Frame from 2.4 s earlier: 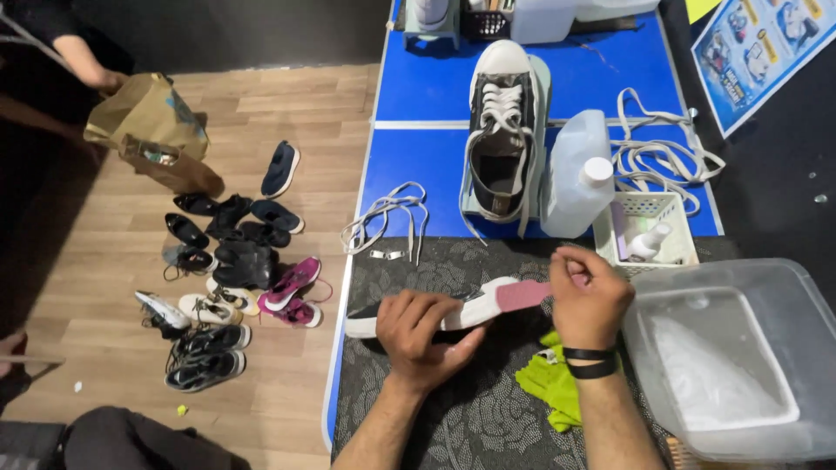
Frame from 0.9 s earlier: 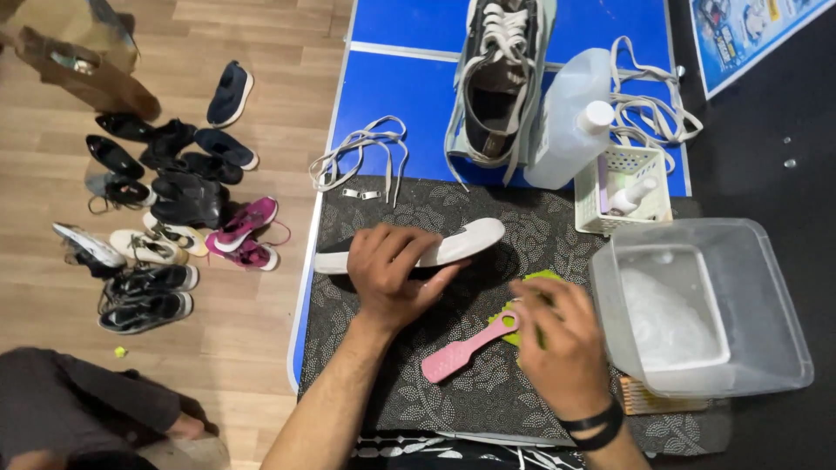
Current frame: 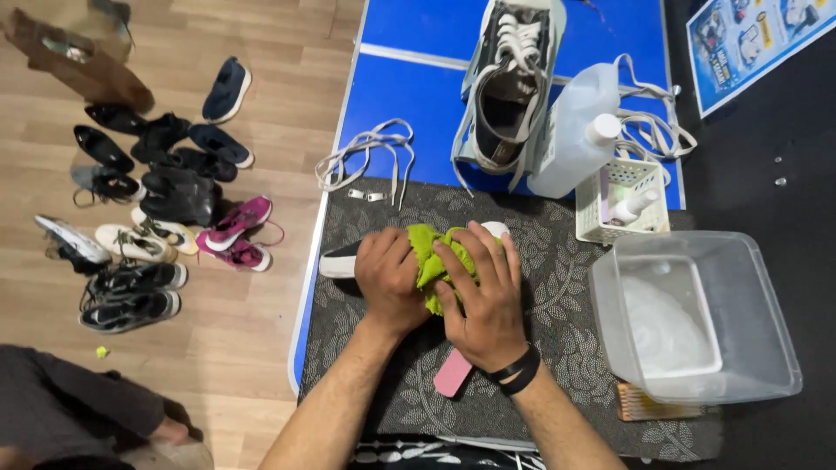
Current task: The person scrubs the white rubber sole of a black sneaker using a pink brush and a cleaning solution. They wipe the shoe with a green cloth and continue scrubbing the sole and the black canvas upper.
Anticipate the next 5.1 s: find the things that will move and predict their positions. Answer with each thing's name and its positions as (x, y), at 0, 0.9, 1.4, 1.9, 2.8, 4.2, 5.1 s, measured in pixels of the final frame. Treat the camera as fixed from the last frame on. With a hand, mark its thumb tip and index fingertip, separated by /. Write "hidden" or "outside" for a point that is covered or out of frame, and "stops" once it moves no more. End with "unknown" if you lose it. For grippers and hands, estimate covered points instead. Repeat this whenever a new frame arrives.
unlaced black sneaker with white sole: (411, 258) (421, 272) (427, 273) (420, 272) (430, 260) (420, 268) (422, 292)
pink brush: (456, 369) (456, 369) (456, 369) (456, 369) (456, 369) (520, 308) (506, 334)
green cloth: (440, 261) (460, 271) (498, 258) (496, 264) hidden (552, 292) (552, 292)
left hand: (453, 262)/(429, 258) (443, 282)/(444, 272) (481, 285)/(449, 272) (475, 274)/(452, 263) (480, 271)/(451, 251) (474, 274)/(455, 269) (449, 296)/(452, 261)
right hand: (442, 279)/(434, 244) (485, 273)/(465, 255) (519, 256)/(516, 239) (506, 251)/(505, 230) unknown

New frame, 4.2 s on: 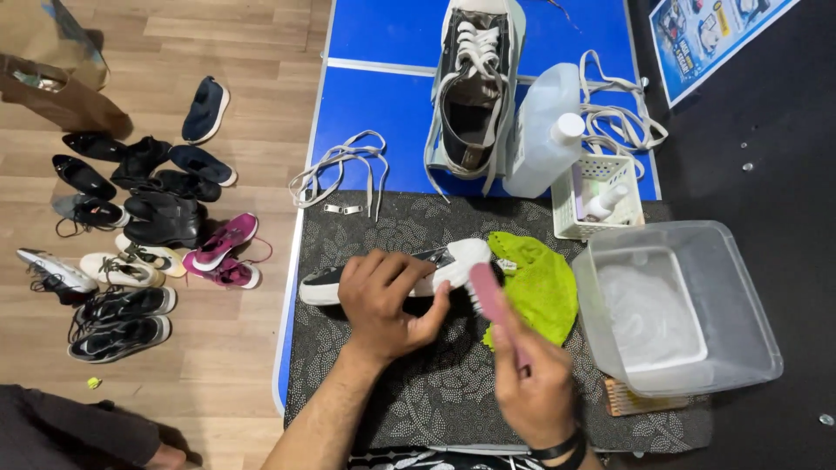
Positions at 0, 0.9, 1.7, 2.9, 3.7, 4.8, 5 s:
unlaced black sneaker with white sole: (396, 277) (405, 298) (412, 297) (406, 296) (402, 298) stops
pink brush: (498, 311) (490, 335) (488, 286) (619, 273) (784, 281) (729, 378) (713, 372)
left hand: (449, 279)/(431, 275) (432, 301)/(432, 266) (437, 279)/(442, 263) (442, 282)/(434, 264) (442, 284)/(430, 266) (403, 251)/(393, 252) (380, 244)/(372, 244)
right hand: (499, 332)/(503, 297) (486, 369)/(487, 326) (490, 313)/(487, 282) (639, 292)/(618, 273) (807, 306)/(788, 277) (736, 399)/(743, 368) (726, 394)/(733, 363)

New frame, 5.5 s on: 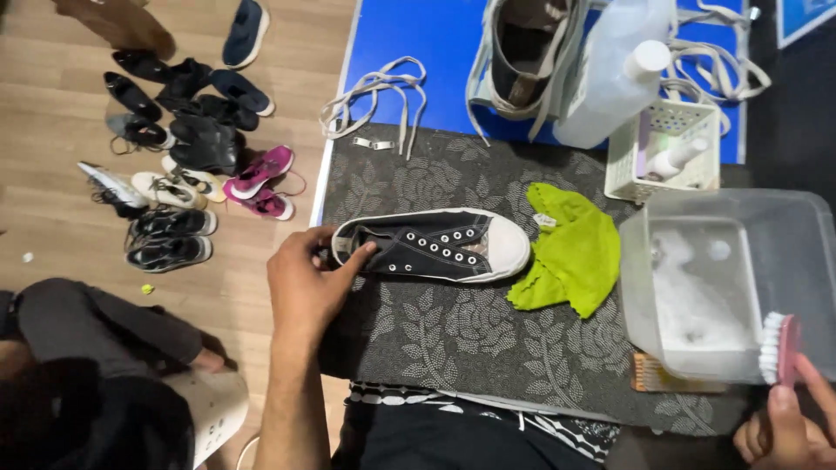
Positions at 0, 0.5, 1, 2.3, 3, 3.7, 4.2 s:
unlaced black sneaker with white sole: (428, 245) (459, 237) (478, 233) (472, 230) (475, 230) (471, 231) (451, 241)
pink brush: (784, 359) (821, 366) (729, 361) (547, 317) (563, 310) (538, 320) (473, 346)
left hand: (372, 245)/(341, 230) (377, 191)/(403, 155) (413, 177)/(447, 140) (446, 210)/(450, 200) (467, 225)/(458, 189) (451, 219)/(474, 181) (431, 215)/(423, 216)
right hand: (789, 393)/(809, 353) (804, 410)/(824, 359) (731, 387)/(741, 352) (547, 336)/(547, 309) (558, 330)/(559, 302) (535, 340)/(539, 308) (489, 364)/(477, 341)

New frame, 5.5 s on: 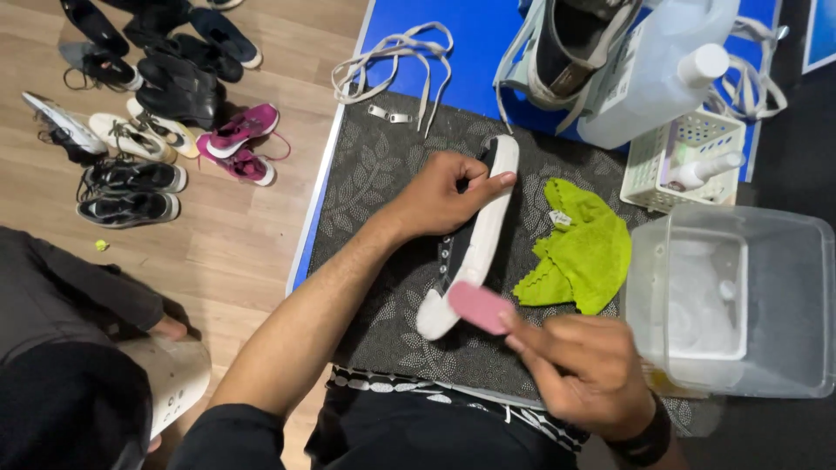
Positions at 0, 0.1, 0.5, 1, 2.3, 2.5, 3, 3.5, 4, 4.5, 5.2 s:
unlaced black sneaker with white sole: (473, 239) (474, 221) (468, 222) (474, 229) (471, 237) stops
pink brush: (491, 313) (491, 294) (523, 251) (484, 292) (518, 264) (516, 276) (507, 279) (542, 260) (538, 264) (538, 256) (530, 265)
left hand: (511, 177)/(464, 198) (513, 168)/(470, 192) (527, 181)/(470, 180) (530, 190)/(478, 187) (536, 192)/(480, 192) (534, 187)/(477, 192) stops
right hand: (517, 332)/(513, 309) (512, 319)/(504, 297) (528, 286)/(535, 295) (511, 308)/(505, 296) (531, 296)/(522, 271) (535, 291)/(527, 270) (540, 301)/(531, 271) (556, 283)/(559, 232) (567, 292)/(552, 289) (569, 284)/(548, 295) (562, 293)/(544, 304)

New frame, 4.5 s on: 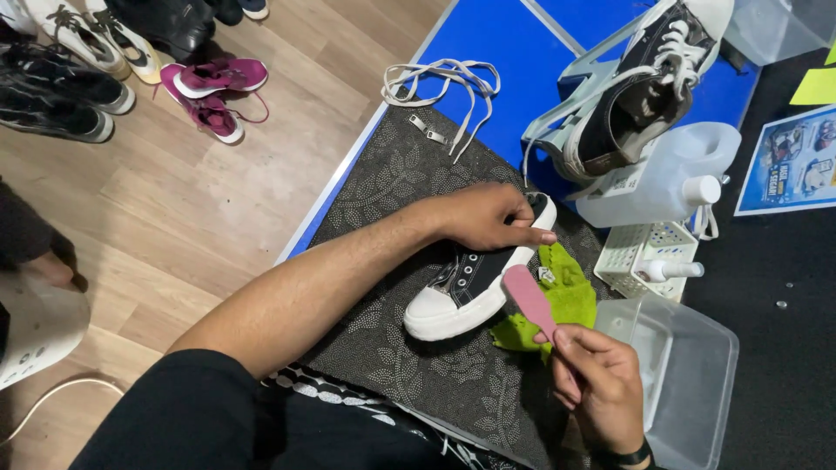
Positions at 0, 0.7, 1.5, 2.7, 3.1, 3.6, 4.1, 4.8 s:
pink brush: (534, 305) (527, 312) (528, 308) (534, 309) (517, 324) (508, 330) (502, 339) (522, 321)
right hand: (559, 338)/(534, 343) (553, 345)/(530, 351) (551, 345)/(536, 342) (557, 339)/(540, 328) (545, 351)/(529, 347) (541, 352)/(526, 349) (538, 356)/(520, 354) (533, 363)/(528, 350)

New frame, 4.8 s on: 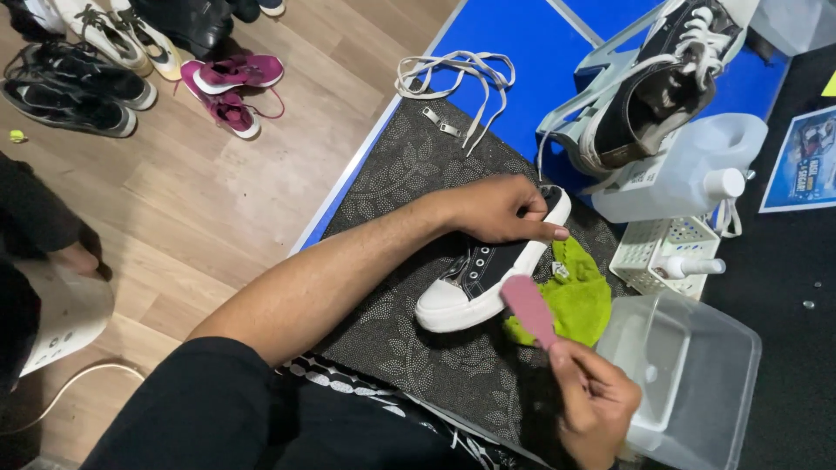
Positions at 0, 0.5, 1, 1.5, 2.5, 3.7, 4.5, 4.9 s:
pink brush: (534, 316) (477, 350) (539, 313) (515, 320) (530, 307) (517, 324) (501, 339) (525, 327)
right hand: (545, 358)/(540, 345) (515, 372)/(505, 361) (556, 352)/(539, 347) (543, 351)/(528, 349) (550, 336)/(535, 333) (543, 344)/(523, 348) (539, 357)/(523, 358) (550, 353)/(529, 353)

